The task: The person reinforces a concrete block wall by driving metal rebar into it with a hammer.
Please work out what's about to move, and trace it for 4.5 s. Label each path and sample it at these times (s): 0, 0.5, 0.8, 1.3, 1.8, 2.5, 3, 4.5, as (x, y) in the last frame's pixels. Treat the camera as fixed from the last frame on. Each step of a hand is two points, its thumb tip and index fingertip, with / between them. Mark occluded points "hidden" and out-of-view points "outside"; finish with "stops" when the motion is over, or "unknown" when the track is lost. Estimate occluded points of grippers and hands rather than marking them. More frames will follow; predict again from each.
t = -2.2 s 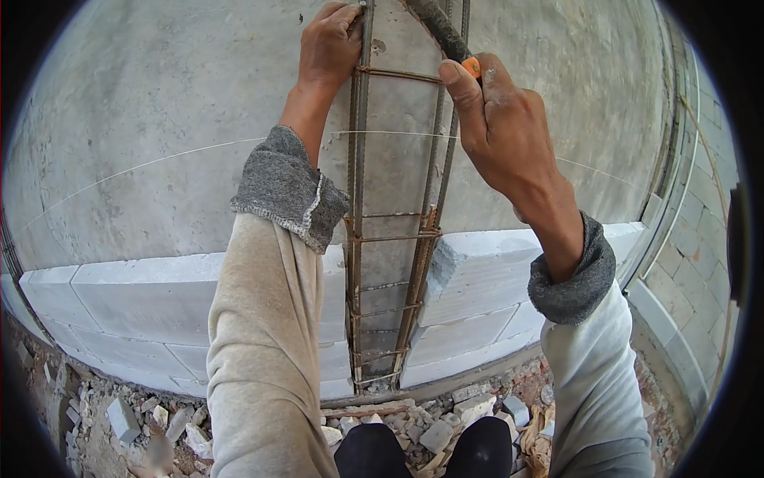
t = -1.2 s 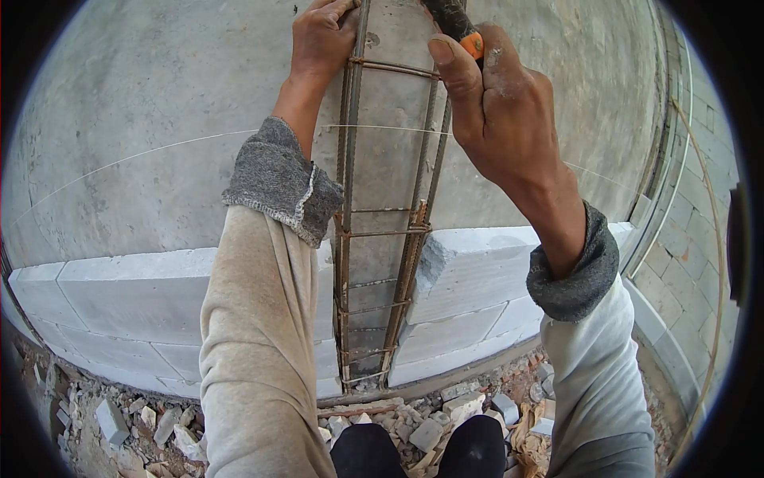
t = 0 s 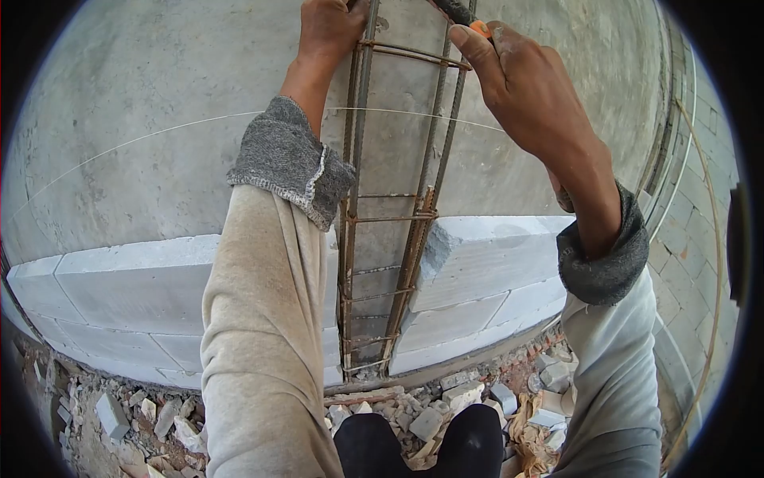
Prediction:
claw hammer with orange and black handle: (477, 29) (490, 10) (470, 14) outside outside outside (559, 171) (590, 167)
right hand: (459, 34)/(485, 49) outside/(489, 42) (454, 4)/(484, 43) outside/(488, 29) outside/(484, 24) outside/(510, 24) outside/(489, 27) outside/(517, 37)

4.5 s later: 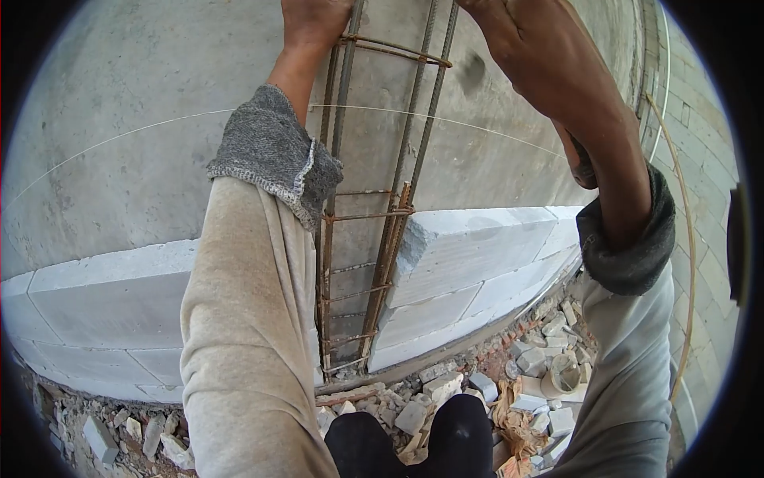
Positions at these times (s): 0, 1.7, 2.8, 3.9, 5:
claw hammer with orange and black handle: (580, 165) (462, 425) (485, 426) (456, 438) (476, 367)
small metal nail: hidden hidden hidden (291, 199) (323, 118)
left hand: outside (336, 41)/(329, 27) (345, 367)/(344, 366) (300, 198)/(288, 186) (336, 132)/(333, 122)
right hand: outside/(515, 40) (455, 430)/(461, 437) (483, 435)/(489, 443) (446, 438)/(452, 442) (468, 387)/(463, 385)

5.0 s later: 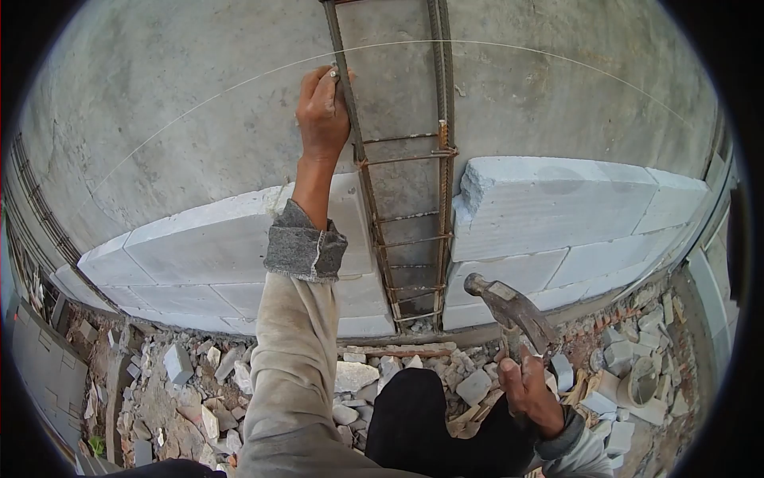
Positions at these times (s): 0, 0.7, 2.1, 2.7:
claw hammer with orange and black handle: (517, 347) (388, 149) (390, 172) (399, 152)
right hand: (499, 367)/(499, 363) (386, 168)/(414, 157) (382, 189)/(410, 181) (393, 175)/(421, 165)

